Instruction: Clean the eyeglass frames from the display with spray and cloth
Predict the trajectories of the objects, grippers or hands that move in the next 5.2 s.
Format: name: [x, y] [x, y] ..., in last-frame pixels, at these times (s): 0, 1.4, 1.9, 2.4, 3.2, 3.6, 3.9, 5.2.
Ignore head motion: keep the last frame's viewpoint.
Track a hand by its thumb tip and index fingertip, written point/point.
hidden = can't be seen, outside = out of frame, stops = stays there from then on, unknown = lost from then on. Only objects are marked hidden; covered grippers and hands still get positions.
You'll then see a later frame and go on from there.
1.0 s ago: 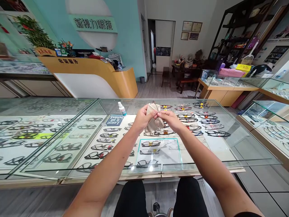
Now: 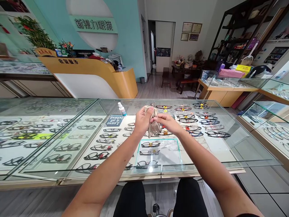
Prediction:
beige cleaning cloth: [152, 120] [153, 118] [151, 119] [152, 117] [139, 117] hidden hidden hidden
clear-framed eyeglasses: [156, 121] [159, 118] [157, 122] [158, 118] [161, 106] [162, 107] [161, 109] [159, 75]
left hand: [154, 106]/[152, 113] [160, 112]/[155, 117] [156, 107]/[151, 119] [148, 103]/[152, 113] [139, 99]/[142, 107] [147, 116]/[143, 112] [156, 112]/[149, 98] [155, 81]/[139, 68]
right hand: [152, 119]/[150, 124] [157, 114]/[157, 120] [154, 119]/[153, 124] [156, 114]/[155, 120] [165, 106]/[164, 111] [166, 106]/[164, 111] [165, 108]/[165, 114] [170, 88]/[174, 69]

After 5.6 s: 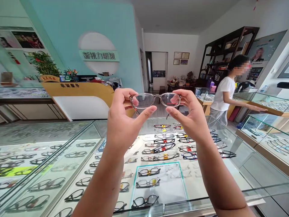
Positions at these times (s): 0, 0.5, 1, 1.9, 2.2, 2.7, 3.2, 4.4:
clear-framed eyeglasses: [156, 99] [160, 97] [158, 96] [161, 97] [163, 97] [162, 97] [163, 97] [159, 94]
left hand: [156, 107]/[138, 96] [155, 106]/[141, 91] [154, 105]/[136, 92] [156, 107]/[139, 94] [155, 104]/[139, 94] [158, 106]/[140, 95] [160, 107]/[140, 95] [151, 105]/[135, 87]
right hand: [167, 108]/[171, 93] [174, 109]/[179, 90] [171, 105]/[179, 89] [177, 105]/[181, 91] [178, 104]/[181, 92] [178, 105]/[179, 93] [178, 106]/[178, 93] [179, 105]/[178, 90]

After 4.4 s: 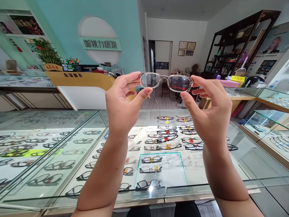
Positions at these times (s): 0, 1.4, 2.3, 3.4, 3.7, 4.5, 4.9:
clear-framed eyeglasses: [165, 81] [168, 83] [162, 81] [161, 84] [161, 83] [164, 83] [167, 87]
left hand: [156, 93]/[140, 74] [156, 94]/[141, 75] [158, 91]/[131, 64] [164, 94]/[129, 69] [162, 91]/[127, 62] [165, 97]/[139, 70] [167, 105]/[138, 74]
right hand: [186, 93]/[186, 78] [183, 95]/[189, 80] [176, 94]/[186, 70] [174, 97]/[180, 78] [180, 96]/[184, 76] [196, 89]/[193, 79] [203, 88]/[194, 83]

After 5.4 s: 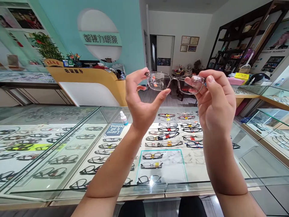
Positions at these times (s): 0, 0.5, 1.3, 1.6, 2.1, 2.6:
clear-framed eyeglasses: [174, 83] [175, 82] [174, 83] [173, 84] [170, 80] [170, 87]
left hand: [171, 98]/[146, 70] [170, 96]/[147, 70] [171, 102]/[148, 67] [172, 101]/[149, 68] [163, 95]/[143, 68] [157, 93]/[153, 70]
right hand: [208, 76]/[202, 76] [205, 77]/[200, 77] [202, 80]/[195, 80] [201, 82]/[194, 81] [199, 83]/[193, 76] [210, 78]/[186, 80]

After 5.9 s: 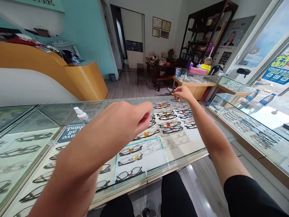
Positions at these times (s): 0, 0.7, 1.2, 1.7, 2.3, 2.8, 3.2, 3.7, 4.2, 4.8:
black round eyeglasses: [172, 92] [140, 113] [138, 116] [138, 116] [139, 116] [142, 114] [142, 116] [142, 117] [144, 114] [153, 105]
left hand: [147, 119]/[134, 120] [136, 114]/[130, 117] [138, 117]/[131, 119] [139, 118]/[137, 120] [141, 119]/[136, 120] [132, 114]/[128, 117] [129, 112]/[123, 119] [127, 112]/[122, 120] [130, 115]/[132, 114] [130, 114]/[133, 112]
right hand: [174, 94]/[173, 94] [144, 115]/[139, 115] [142, 117]/[138, 118] [141, 119]/[137, 119] [140, 116]/[141, 118] [144, 113]/[145, 116] [144, 115]/[147, 118] [144, 117]/[148, 119] [145, 111]/[150, 114] [155, 103]/[156, 105]

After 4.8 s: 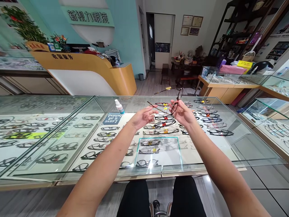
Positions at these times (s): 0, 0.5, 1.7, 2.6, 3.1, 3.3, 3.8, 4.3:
black round eyeglasses: [175, 102] [164, 110] [173, 105] [174, 104] [165, 108] [161, 112] [159, 113] [165, 108]
small spray bottle: [119, 107] [119, 107] [119, 107] [134, 104] [142, 109] [149, 111] [152, 112] [159, 118]
left hand: [154, 108]/[156, 107] [150, 103]/[157, 103] [104, 101]/[108, 102] [138, 100]/[137, 103] [132, 95]/[146, 114] [150, 102]/[152, 116] [153, 105]/[153, 117] [162, 113]/[156, 123]
right hand: [178, 100]/[178, 103] [166, 111]/[170, 113] [173, 104]/[177, 108] [175, 103]/[177, 106] [165, 109]/[167, 111] [161, 113]/[163, 115] [158, 115]/[160, 118] [166, 109]/[167, 111]

